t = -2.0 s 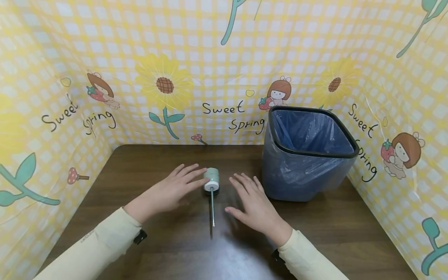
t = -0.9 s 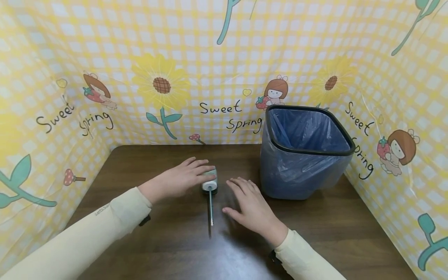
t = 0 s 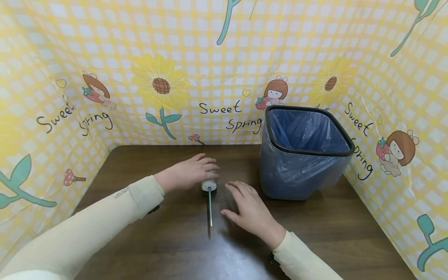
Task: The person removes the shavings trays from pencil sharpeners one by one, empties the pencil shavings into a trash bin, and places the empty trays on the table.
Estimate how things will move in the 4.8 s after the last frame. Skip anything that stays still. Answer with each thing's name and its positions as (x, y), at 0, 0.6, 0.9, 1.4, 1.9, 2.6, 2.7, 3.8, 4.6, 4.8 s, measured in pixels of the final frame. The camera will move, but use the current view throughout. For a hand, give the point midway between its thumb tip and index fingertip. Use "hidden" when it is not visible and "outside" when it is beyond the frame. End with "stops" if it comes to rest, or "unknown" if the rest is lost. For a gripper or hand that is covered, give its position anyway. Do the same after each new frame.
mint green pencil sharpener with pencil: (209, 184) (209, 184) (209, 184) (209, 184) (209, 184) (209, 186) (209, 185) (204, 186) (200, 186) (199, 186)

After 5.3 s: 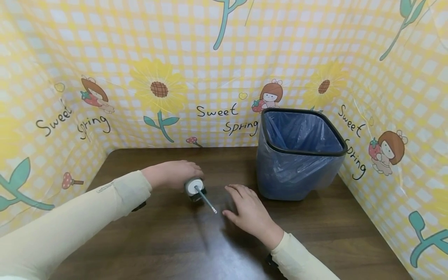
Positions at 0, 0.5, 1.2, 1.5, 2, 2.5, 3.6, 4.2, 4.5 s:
translucent dark shavings tray: (197, 196) (197, 195) (199, 194) (201, 193) (202, 192) (203, 192) (208, 194) stops
left hand: (186, 184) (185, 184) (187, 183) (188, 182) (188, 181) (189, 181) (194, 182) stops

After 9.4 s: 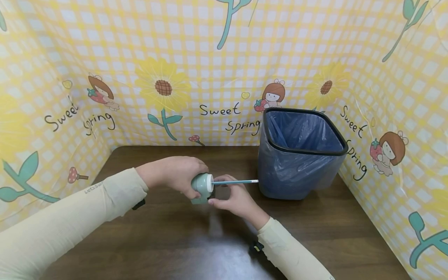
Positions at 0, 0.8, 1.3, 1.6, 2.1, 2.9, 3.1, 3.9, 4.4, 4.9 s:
mint green pencil sharpener with pencil: (202, 187) (200, 186) (198, 185) (198, 185) (197, 185) (195, 183) (195, 183) (192, 180) stops
left hand: (197, 185) (195, 185) (194, 184) (193, 184) (193, 183) (190, 182) (189, 181) (187, 178) stops

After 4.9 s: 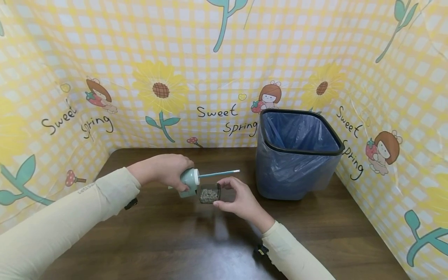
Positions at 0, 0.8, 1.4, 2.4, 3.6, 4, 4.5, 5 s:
mint green pencil sharpener with pencil: (189, 180) (188, 184) (189, 187) (189, 190) (188, 196) stops
left hand: (183, 180) (183, 183) (184, 186) (183, 189) (182, 195) stops

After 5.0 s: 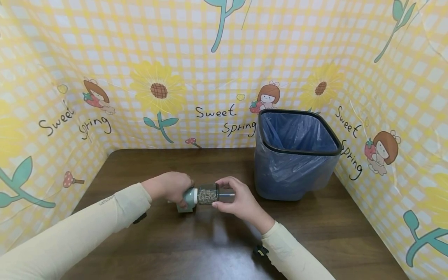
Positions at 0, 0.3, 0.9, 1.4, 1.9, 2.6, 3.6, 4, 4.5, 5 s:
translucent dark shavings tray: (207, 194) (208, 195) (207, 195) (209, 195) (211, 196) (214, 195) (216, 191) (218, 190) (220, 185) (221, 182)
right hand: (208, 194) (208, 193) (207, 194) (209, 194) (210, 195) (213, 194) (215, 191) (217, 189) (219, 184) (220, 181)

